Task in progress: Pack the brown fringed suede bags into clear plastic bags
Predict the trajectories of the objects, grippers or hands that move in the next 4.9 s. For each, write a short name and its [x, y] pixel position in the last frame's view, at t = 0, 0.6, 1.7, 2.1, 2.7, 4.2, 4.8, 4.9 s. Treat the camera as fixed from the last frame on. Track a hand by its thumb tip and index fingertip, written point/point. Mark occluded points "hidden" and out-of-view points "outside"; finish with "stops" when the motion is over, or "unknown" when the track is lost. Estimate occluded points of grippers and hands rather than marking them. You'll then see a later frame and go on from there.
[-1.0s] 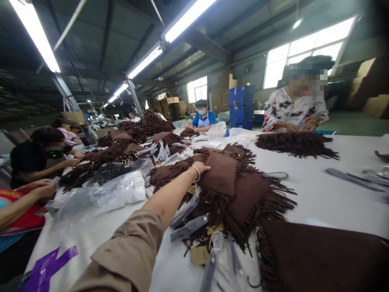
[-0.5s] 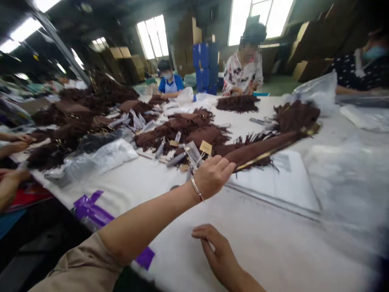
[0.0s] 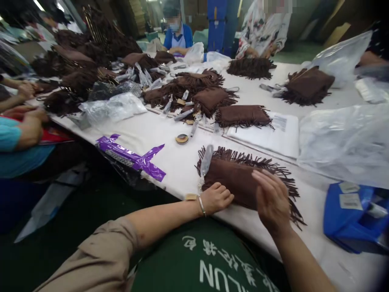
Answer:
left hand: [229, 200]/[234, 197] [196, 204]/[201, 201] [213, 187]/[215, 184] [209, 165]/[205, 154] [174, 196]/[178, 188] [202, 221]/[210, 217] [183, 185]/[183, 188] [183, 185]/[182, 189]
right hand: [252, 193]/[249, 180] [205, 209]/[203, 200] [217, 190]/[216, 189] [216, 189]/[216, 177] [228, 213]/[225, 204] [211, 223]/[219, 204] [216, 180]/[224, 168] [208, 170]/[220, 156]

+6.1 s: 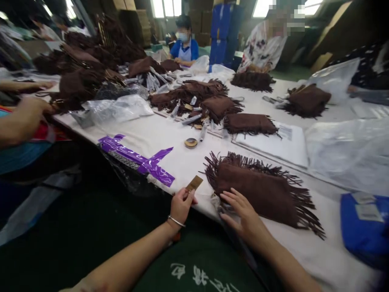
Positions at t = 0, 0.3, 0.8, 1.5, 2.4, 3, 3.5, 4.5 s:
brown fringed suede bag: [258, 191] [258, 191] [258, 191] [258, 191] [252, 187] [283, 186] stops
left hand: [196, 190]/[195, 196] [199, 190]/[199, 193] [239, 199]/[242, 194] [212, 188]/[214, 193] [215, 161]/[220, 158] [238, 201]/[249, 190] [263, 217]/[274, 212] [263, 229]/[272, 224]
right hand: [227, 216]/[222, 200] [232, 212]/[225, 194] [247, 226]/[246, 211] [251, 207]/[238, 193] [235, 208]/[226, 193] [245, 218]/[239, 202] [319, 250]/[289, 239] [264, 196]/[270, 182]

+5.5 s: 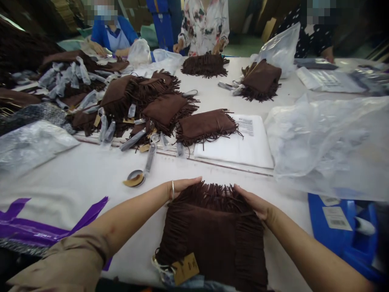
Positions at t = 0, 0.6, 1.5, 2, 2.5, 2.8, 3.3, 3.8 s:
brown fringed suede bag: [214, 239] [210, 273] [221, 232] stops
clear plastic bag: hidden hidden [245, 140] [239, 139] [242, 142] [238, 144] [244, 151] [243, 175]
left hand: [201, 178]/[209, 194] outside [216, 163]/[221, 156] [218, 151]/[214, 153] [223, 154]/[218, 152] [219, 136]/[221, 136] [220, 157]/[223, 153] [205, 178]/[210, 176]
right hand: [234, 187]/[224, 197] outside [201, 240]/[201, 224] unknown

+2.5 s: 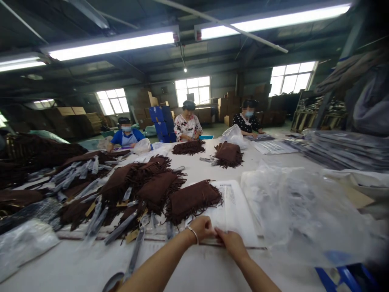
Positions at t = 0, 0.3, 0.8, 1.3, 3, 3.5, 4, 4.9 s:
brown fringed suede bag: outside outside outside outside outside outside outside [213, 283]
clear plastic bag: [224, 213] [222, 214] [224, 223] [234, 251] outside outside outside outside
left hand: [213, 229]/[207, 227] [204, 209]/[207, 209] [205, 234]/[209, 228] [198, 266]/[203, 263] unknown
right hand: [216, 231]/[216, 235] [220, 238]/[219, 251] [258, 245]/[244, 234] outside/[282, 283] unknown

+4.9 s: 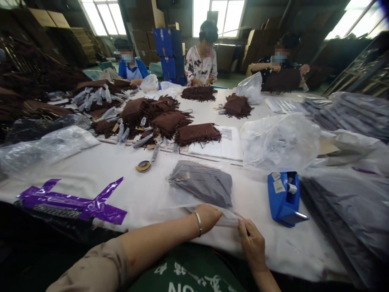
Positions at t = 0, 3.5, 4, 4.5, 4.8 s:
clear plastic bag: [201, 195] [202, 167] [196, 193] [195, 198] [196, 197]
right hand: [241, 224]/[236, 215] [287, 142]/[286, 145] [196, 222]/[192, 219] [208, 213]/[210, 199] [221, 257]/[213, 243]

